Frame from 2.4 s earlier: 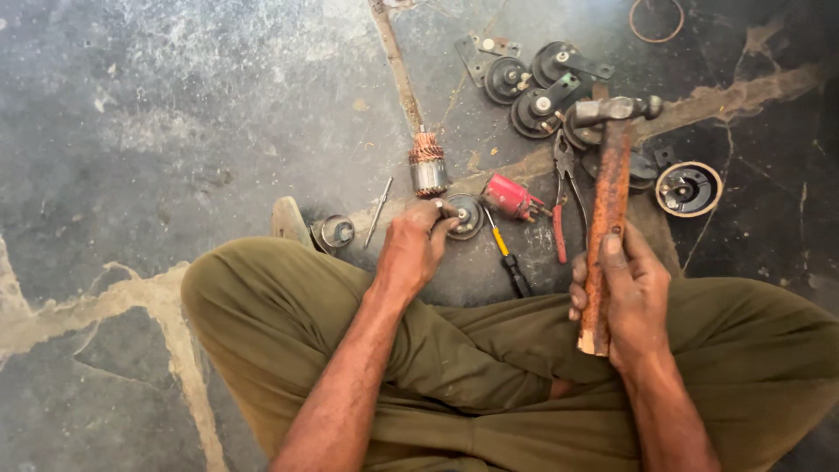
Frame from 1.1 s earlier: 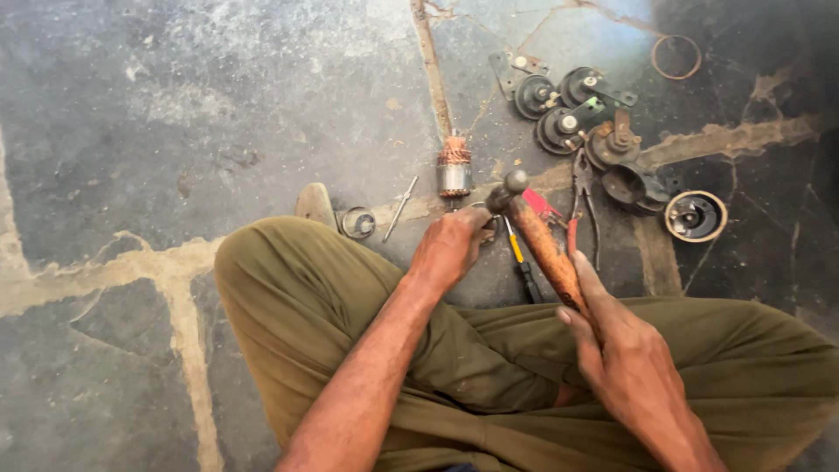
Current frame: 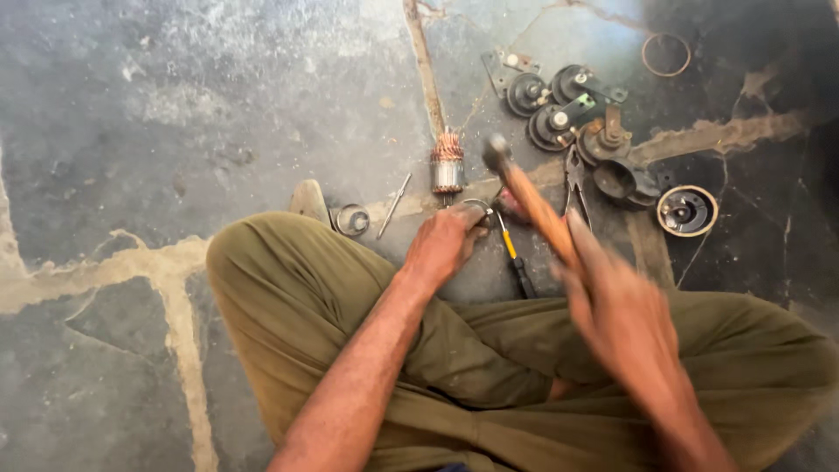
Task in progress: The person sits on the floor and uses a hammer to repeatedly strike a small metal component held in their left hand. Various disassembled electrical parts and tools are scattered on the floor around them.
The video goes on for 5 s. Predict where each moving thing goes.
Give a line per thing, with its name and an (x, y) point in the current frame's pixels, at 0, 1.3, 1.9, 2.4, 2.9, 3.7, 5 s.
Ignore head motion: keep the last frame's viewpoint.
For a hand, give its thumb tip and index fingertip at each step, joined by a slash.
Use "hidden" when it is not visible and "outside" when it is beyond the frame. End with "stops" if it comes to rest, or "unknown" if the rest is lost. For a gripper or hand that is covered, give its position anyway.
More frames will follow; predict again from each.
ball-peen hammer with wooden handle: (535, 210) (526, 180) stops
thin steel punch: (482, 216) (494, 277) (538, 145) (536, 144) (563, 173) (513, 253) (516, 236)
round metal horn diaphragm: (475, 215) (480, 237) (485, 231) (484, 238) (484, 241) (488, 238) (480, 222)
left hand: (478, 227)/(473, 223) (470, 236)/(474, 233) (470, 244)/(479, 215) (461, 246)/(482, 209) (461, 245)/(474, 208) (466, 238)/(484, 212) (499, 253)/(505, 228)
right hand: (563, 275)/(576, 216) (527, 327)/(524, 307) (553, 194)/(560, 165) (548, 180)/(544, 170) (574, 197)/(576, 186) (514, 259)/(515, 244) (510, 245)/(505, 234)

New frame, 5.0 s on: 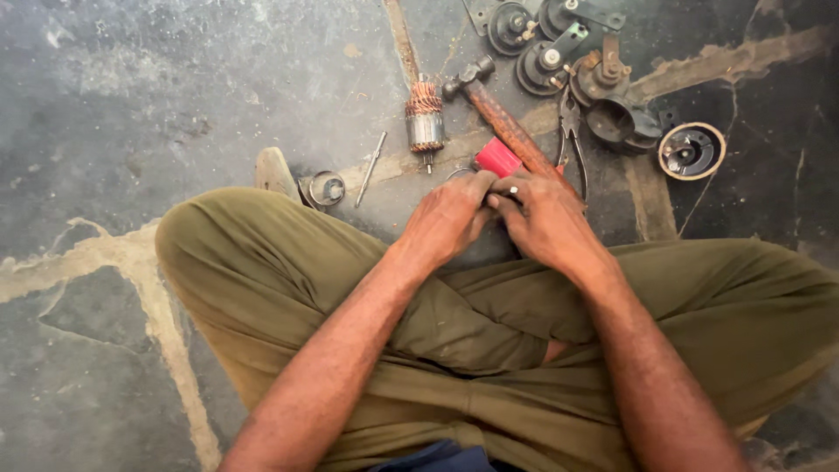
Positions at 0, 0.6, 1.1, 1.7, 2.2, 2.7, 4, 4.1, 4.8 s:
ball-peen hammer with wooden handle: (509, 131) (507, 125) (504, 123) (629, 98) (615, 229) (676, 216) (619, 201) (674, 197) (539, 222)
thin steel punch: (503, 191) (485, 181) (492, 186) (497, 189) (494, 192) (489, 188) (490, 189) (488, 186) hidden
left hand: (487, 210)/(491, 183) (489, 199)/(482, 186) (491, 205)/(485, 191) (483, 203)/(488, 194) (489, 203)/(488, 196) (486, 207)/(483, 199) stops
right hand: (496, 201)/(492, 190) (520, 158)/(535, 138) (517, 147)/(524, 129) (610, 157)/(613, 132) (604, 297)/(658, 227) (632, 290)/(700, 226) (611, 287)/(662, 205) (639, 295)/(705, 211) (570, 275)/(587, 212)

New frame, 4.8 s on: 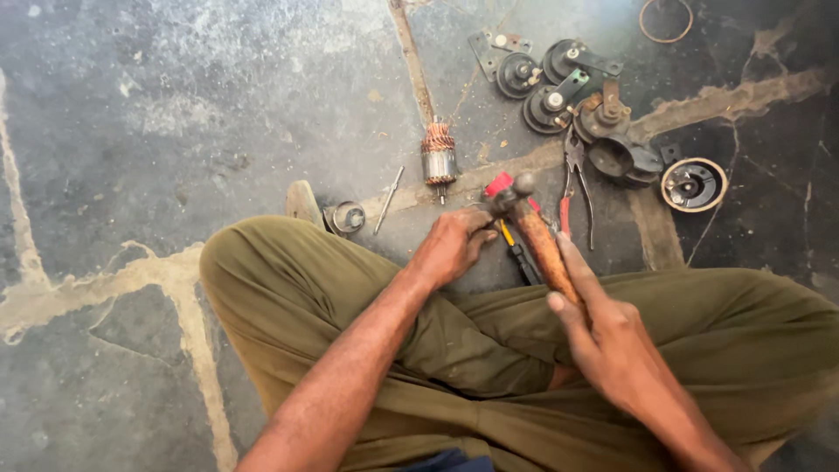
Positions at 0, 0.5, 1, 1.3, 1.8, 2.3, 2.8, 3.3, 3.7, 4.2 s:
ball-peen hammer with wooden handle: (539, 243) (533, 240) (535, 246) (560, 256) (640, 229) (619, 223) (621, 225) (616, 225) (574, 261) (626, 256)
thin steel punch: hidden hidden hidden (494, 219) (489, 207) (513, 224) (486, 215) (488, 219) (505, 225) (503, 225)
right hand: (571, 293)/(585, 234) (553, 285)/(568, 213) (555, 293)/(556, 234) (575, 300)/(576, 248) (640, 251)/(627, 225) (621, 253)/(605, 230) (624, 252)/(609, 226) (617, 252)/(605, 224) (575, 310)/(599, 240) (631, 317)/(658, 245)

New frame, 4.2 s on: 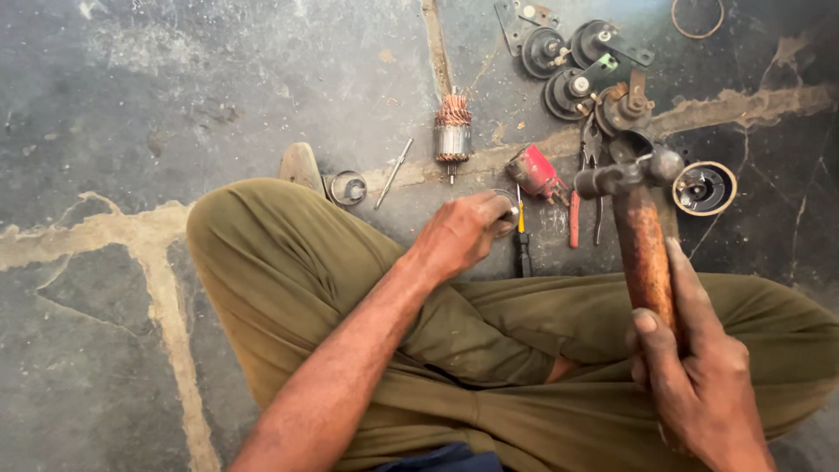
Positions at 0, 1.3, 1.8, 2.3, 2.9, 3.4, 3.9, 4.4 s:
ball-peen hammer with wooden handle: (644, 256) (555, 260) (559, 255) (594, 216) (543, 179) (464, 269) (543, 213) (490, 223)
thin steel punch: (510, 212) hidden hidden (512, 204) (515, 221) (509, 227) (504, 231) (499, 235)
round metal horn diaphragm: (502, 203) (502, 203) (502, 203) (503, 211) (504, 218) (507, 213) (502, 221) hidden
left hand: (506, 227)/(508, 216) (507, 231)/(509, 220) (500, 226)/(508, 214) (503, 227)/(502, 215) (482, 232)/(517, 215) (489, 242)/(516, 206) (482, 227)/(514, 208) (488, 224)/(519, 215)
right hand: (644, 317)/(677, 246) (584, 313)/(608, 239) (581, 310)/(603, 235) (586, 276)/(599, 237) (524, 220)/(549, 185) (504, 303)/(501, 266) (547, 256)/(567, 220) (519, 257)/(516, 215)

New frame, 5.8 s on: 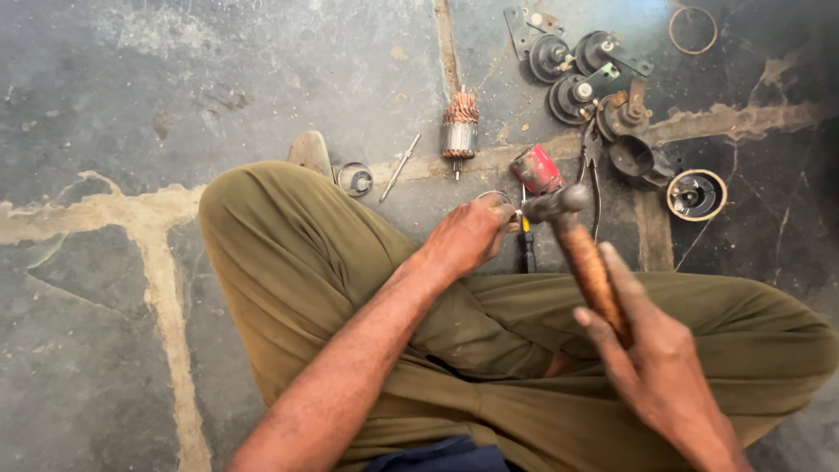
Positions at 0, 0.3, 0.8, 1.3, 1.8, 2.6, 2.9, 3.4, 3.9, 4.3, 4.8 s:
ball-peen hammer with wooden handle: (589, 269) (624, 260) (631, 272) (629, 267) (621, 260) (643, 248) (640, 244) (650, 243) (700, 238) (644, 232) (723, 218)
thin steel punch: (515, 215) (519, 217) (530, 193) (526, 196) (533, 193) (536, 198) (541, 209) (537, 205) (534, 200) (532, 199) (536, 194)
left hand: (511, 228)/(505, 222) (521, 230)/(515, 219) (533, 206)/(518, 196) (526, 209)/(514, 200) (525, 213)/(517, 200) (512, 215)/(526, 196) (517, 217)/(528, 206) (515, 217)/(528, 204) (511, 216)/(531, 199) (523, 218)/(530, 197) (522, 214)/(527, 198)
right hand: (583, 316)/(612, 244) (611, 307)/(650, 241) (614, 318)/(650, 256) (615, 314)/(650, 251) (608, 306)/(645, 245) (631, 294)/(677, 224) (628, 291)/(673, 221) (641, 299)/(694, 222) (666, 303)/(744, 236) (637, 291)/(691, 220) (674, 281)/(750, 218)

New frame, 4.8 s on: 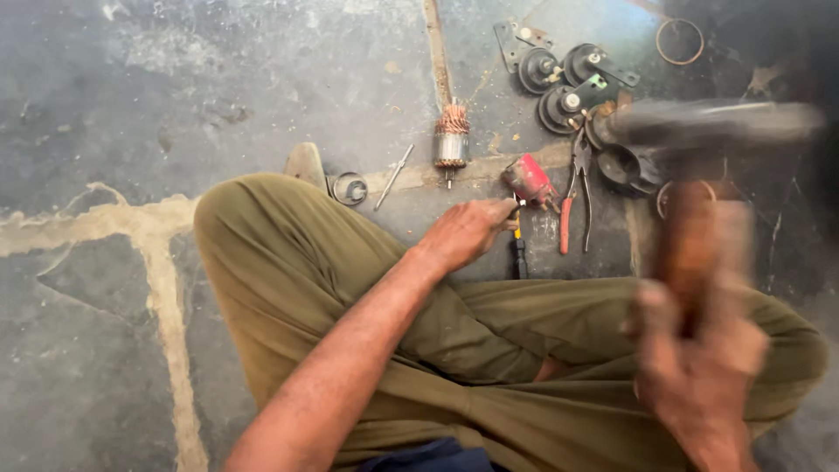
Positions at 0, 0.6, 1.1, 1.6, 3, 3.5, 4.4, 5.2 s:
ball-peen hammer with wooden handle: (686, 229) (562, 234) (551, 241) (617, 223) (569, 261) (557, 257) (562, 247) (604, 213)
left hand: (505, 225)/(509, 210) (503, 226)/(504, 214) (506, 225)/(497, 221) (506, 232)/(500, 222) (497, 235)/(505, 227) (496, 233)/(506, 224) stops
right hand: (642, 289)/(710, 229) (572, 266)/(613, 199) (553, 275)/(577, 210) (605, 234)/(606, 213) (573, 301)/(599, 237) (570, 312)/(586, 246) (565, 284)/(585, 219) (582, 212)/(584, 217)

